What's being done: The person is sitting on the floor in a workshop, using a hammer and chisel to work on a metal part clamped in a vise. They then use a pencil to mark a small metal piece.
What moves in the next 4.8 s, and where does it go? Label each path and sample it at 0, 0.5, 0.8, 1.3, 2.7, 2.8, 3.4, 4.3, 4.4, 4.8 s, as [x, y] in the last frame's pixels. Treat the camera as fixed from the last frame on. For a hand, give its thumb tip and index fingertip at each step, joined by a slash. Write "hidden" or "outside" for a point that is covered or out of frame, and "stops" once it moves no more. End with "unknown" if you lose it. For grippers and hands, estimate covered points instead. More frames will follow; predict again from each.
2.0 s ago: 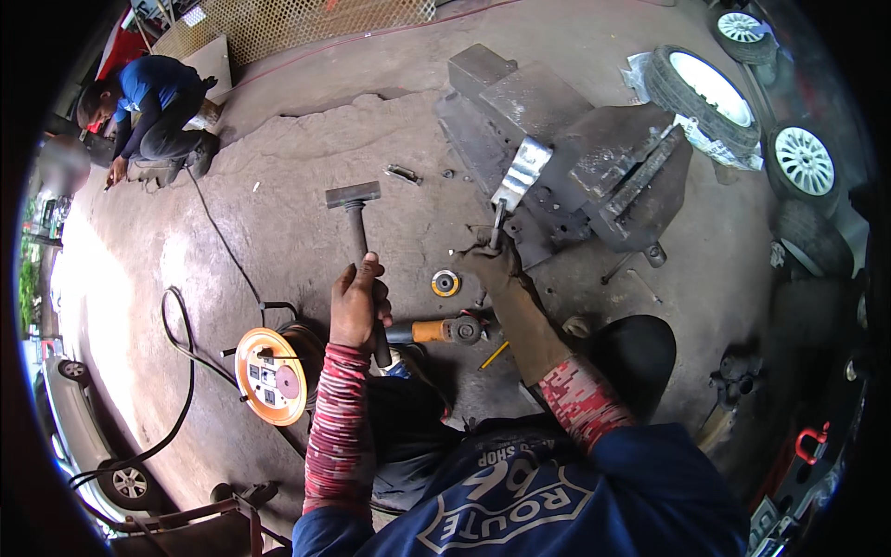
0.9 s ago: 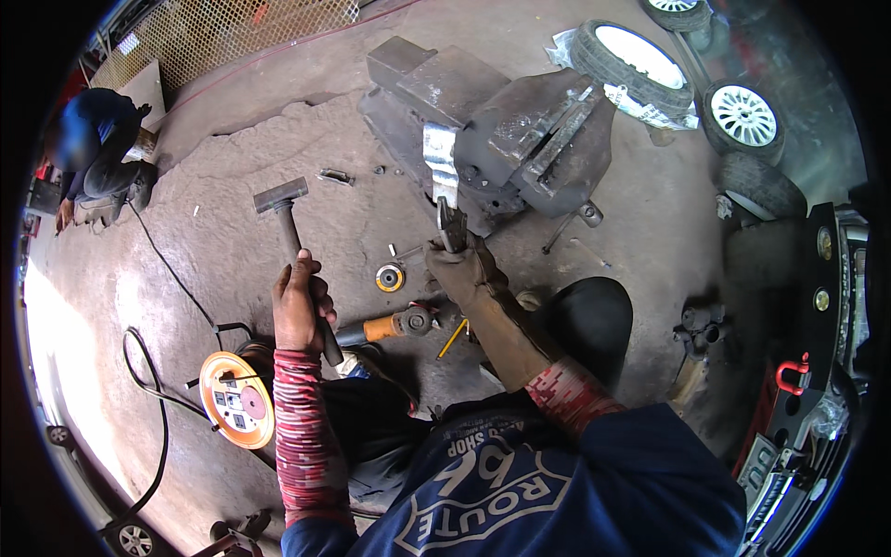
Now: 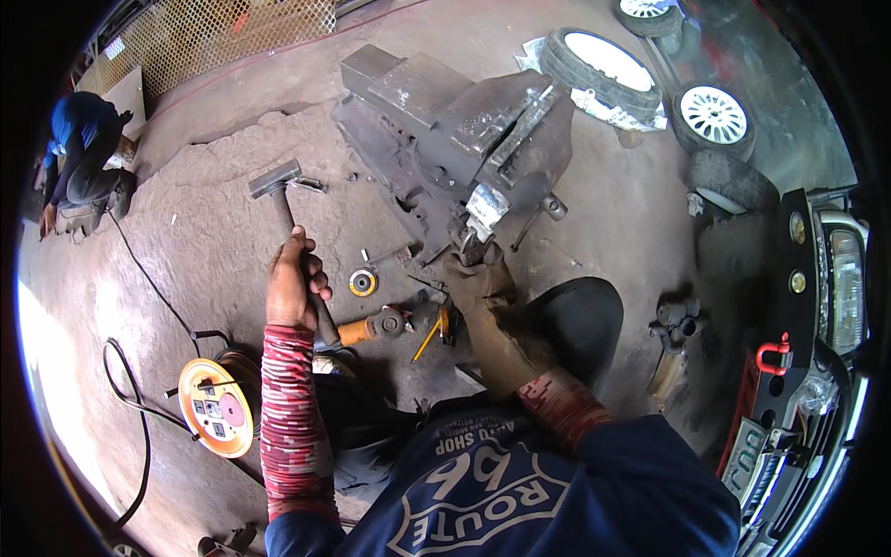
metal hammer: [290, 231] [283, 235] [282, 242] [249, 287] [241, 295] [241, 295] [238, 289] hidden hidden [194, 358]
locking pliers: [473, 253] [488, 230] [493, 226] [451, 240] [386, 205] [384, 200] [377, 134] [324, 226] [329, 231] [377, 227]
bent shiny metal strip: [484, 210] [482, 165] [494, 148] [440, 163] [395, 100] [400, 97] [440, 77] [284, 139] [281, 142] [330, 122]
left hand: [297, 227]/[311, 245] [283, 227]/[300, 245] [275, 232]/[307, 245] [238, 277]/[263, 282] [225, 286]/[247, 287] stops
right hand: [470, 241]/[464, 249] [477, 242]/[477, 241] [457, 255]/[462, 251] [424, 273]/[422, 273] [355, 195]/[347, 194] [354, 185]/[346, 184] [373, 90]/[354, 88] [321, 245]/[320, 250] [318, 255]/[320, 259] [347, 245]/[348, 257]

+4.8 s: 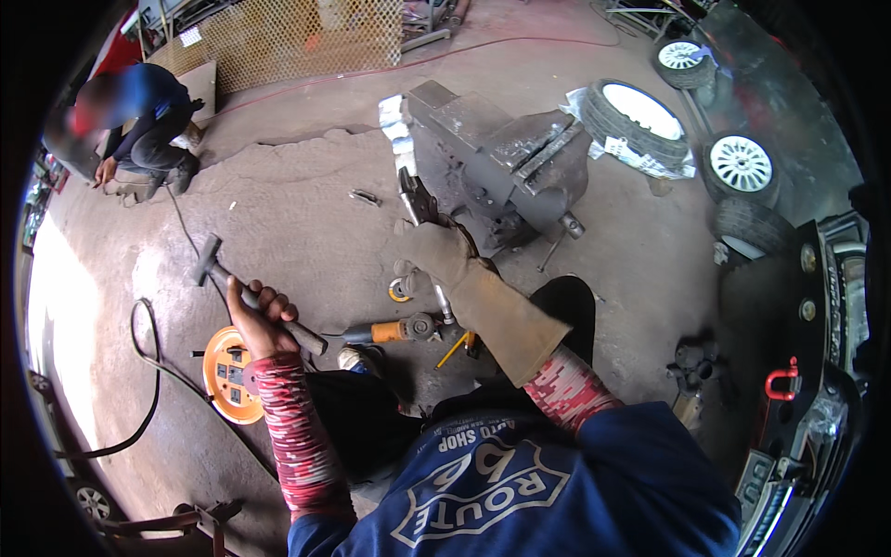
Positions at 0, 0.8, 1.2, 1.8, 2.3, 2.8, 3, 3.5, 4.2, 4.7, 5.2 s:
metal hammer: [248, 292] [277, 257] [304, 236] [394, 186] [411, 164] [408, 156] [394, 169] [374, 186] [357, 209] [384, 132] [431, 108]
locking pliers: [425, 223] [433, 212] [409, 205] [415, 214] [425, 212] [424, 212] [425, 220] [431, 224] [433, 192] [432, 186] [442, 199]
bent shiny metal strip: [398, 134] [456, 143] [451, 146] [457, 151] [464, 149] [464, 154] [462, 157] [460, 158] [470, 116] [468, 111] [478, 122]
left hand: [228, 275]/[250, 284] [272, 247]/[294, 264] [305, 235]/[325, 255] [397, 193]/[376, 194] [413, 172]/[396, 159] [411, 170]/[395, 147] [399, 175]/[388, 154] [377, 187]/[357, 196] [351, 213]/[359, 228] [376, 145]/[388, 148] [426, 116]/[416, 125]
right hand: [398, 233]/[397, 244] [410, 212]/[417, 218] [391, 215]/[393, 220] [391, 209]/[391, 211] [407, 209]/[408, 201] [409, 211]/[407, 199] [406, 208]/[409, 202] [407, 226]/[406, 228] [434, 170]/[418, 170] [402, 176]/[412, 166] [427, 181]/[426, 166]

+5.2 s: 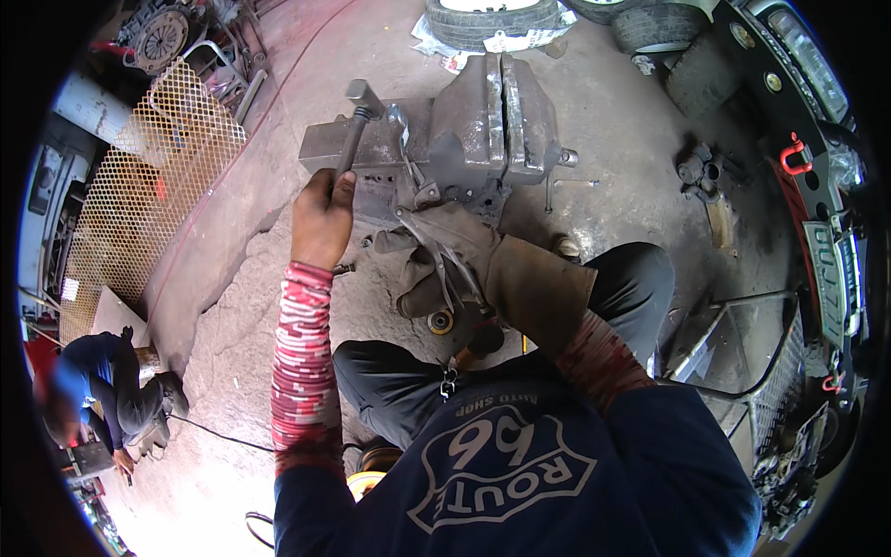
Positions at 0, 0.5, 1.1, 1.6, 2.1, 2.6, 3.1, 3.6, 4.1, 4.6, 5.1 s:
metal hammer: [345, 160] [354, 278] [353, 330] [357, 330] [356, 338] [358, 337] [332, 227] [363, 244] [368, 367] [445, 406] [459, 388]
locking pliers: [436, 237] [439, 229] [446, 232] [439, 239] [387, 209] [447, 238] [447, 223] [446, 226] [439, 261] [462, 288] [458, 307]
bent shiny metal strip: [401, 132] [411, 131] [419, 142] [418, 142] [386, 117] [392, 157] [391, 161] [392, 168] [372, 237] [393, 276] [361, 268]
left hand: [350, 174]/[345, 190] [360, 284]/[372, 293] [363, 337]/[371, 352] [366, 338]/[374, 348] [366, 347]/[373, 360] [369, 343]/[378, 350] [348, 247]/[343, 239] [371, 267]/[367, 260] [361, 363]/[374, 359] [439, 409]/[455, 394] [453, 387]/[468, 378]
right hand: [406, 233]/[390, 219] [445, 193]/[414, 205] [432, 239]/[421, 245] [417, 242]/[415, 236] [372, 179]/[373, 183] [430, 258]/[421, 246] [453, 256]/[463, 265] [454, 267]/[449, 269] [451, 291]/[441, 297] [474, 304]/[459, 307] [461, 327]/[460, 323]

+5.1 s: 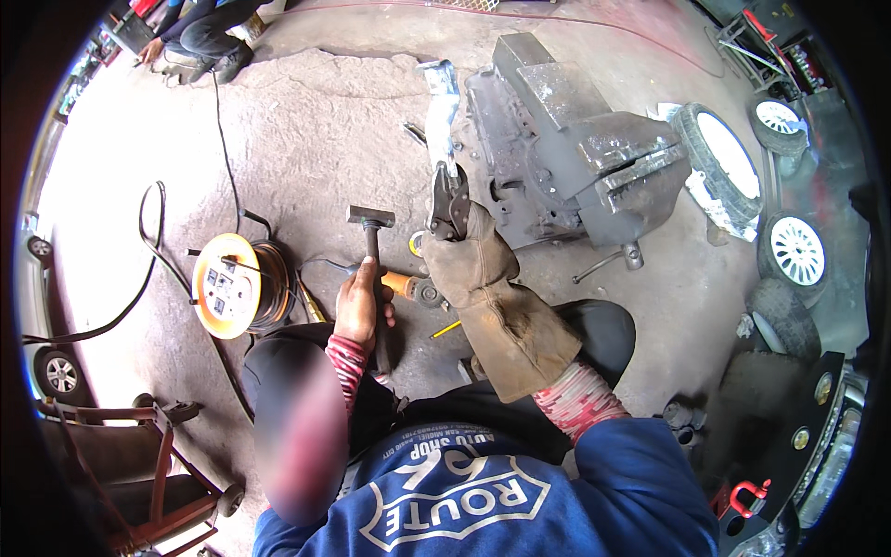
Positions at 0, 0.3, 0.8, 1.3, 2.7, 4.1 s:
metal hammer: [373, 267] [389, 314] [440, 340] [429, 368] [414, 354] [414, 354]
locking pliers: [450, 216] [451, 216] [503, 296] [505, 316] [449, 250] [467, 235]
bent shiny metal strip: [441, 111] [438, 115] [461, 194] [471, 217] [463, 191] [461, 197]
left hand: [372, 260]/[386, 275] [406, 306]/[405, 312] [429, 359]/[426, 350] [435, 376]/[457, 356] [451, 328]/[444, 306] [481, 249]/[480, 256]
right hand: [433, 227]/[436, 227] [422, 261]/[420, 263] [480, 282]/[485, 287] [468, 286]/[475, 292] [455, 277]/[462, 281] [483, 241]/[480, 247]

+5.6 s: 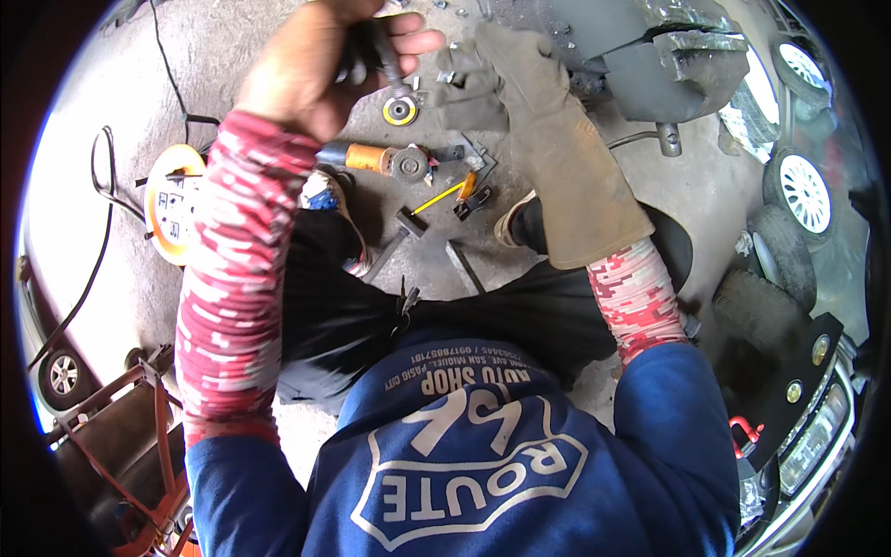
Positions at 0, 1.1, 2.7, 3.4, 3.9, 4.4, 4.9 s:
locking pliers: [376, 49] [305, 81] [364, 123] [313, 123] stops
yellow pencil: [439, 198] [439, 198] [439, 198] [439, 198] [439, 198] [460, 204] [458, 212]
black printed template strip: hidden hidden [445, 128] [445, 128] [451, 135] [453, 172] [462, 194]
orange angle grinder: [368, 157] [368, 157] [374, 157] [324, 155] stops
left hand: outside/[390, 4] [299, 109]/[283, 106] [365, 167]/[373, 149] [325, 163]/[333, 146] [438, 170]/[439, 168] [444, 215]/[448, 209] [472, 227]/[457, 229]
right hand: [466, 65]/[463, 58] [476, 165]/[473, 161] [492, 200]/[523, 214] [496, 193]/[520, 206] [504, 185]/[528, 202] [516, 185]/[536, 201] [534, 177]/[550, 189]

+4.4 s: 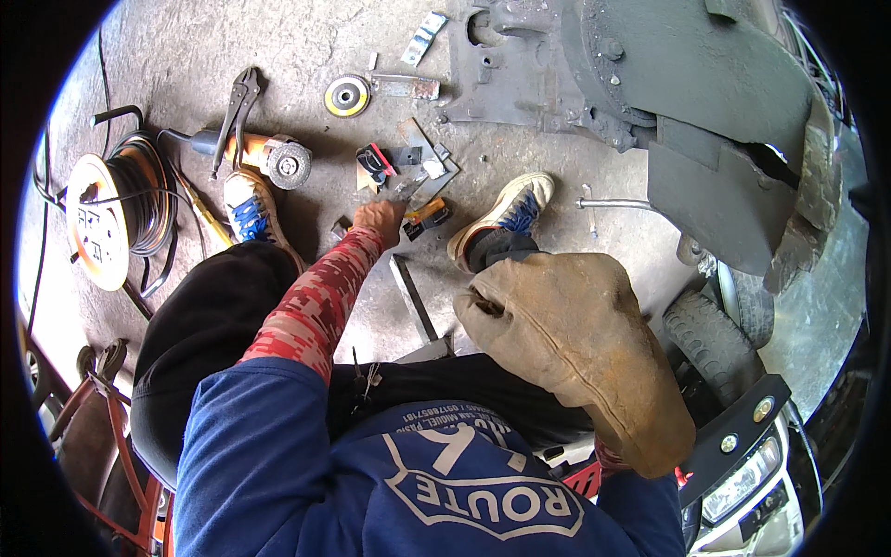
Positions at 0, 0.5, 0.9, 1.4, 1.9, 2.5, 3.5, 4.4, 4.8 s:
yellow pencil: [411, 214] [408, 219] [385, 215] [88, 344] hidden [74, 394] [200, 137] [169, 107] [158, 114]
black printed template strip: [405, 191] [414, 211] [466, 277] hidden hidden hidden [260, 358] [225, 266] [200, 277]
left hand: [391, 221]/[397, 212] [422, 234]/[406, 232] [416, 213]/[415, 210] [229, 126]/[230, 115] unknown
right hand: [487, 294]/[509, 306] [512, 279]/[529, 286] [537, 232]/[545, 237] [483, 107]/[425, 99] unknown

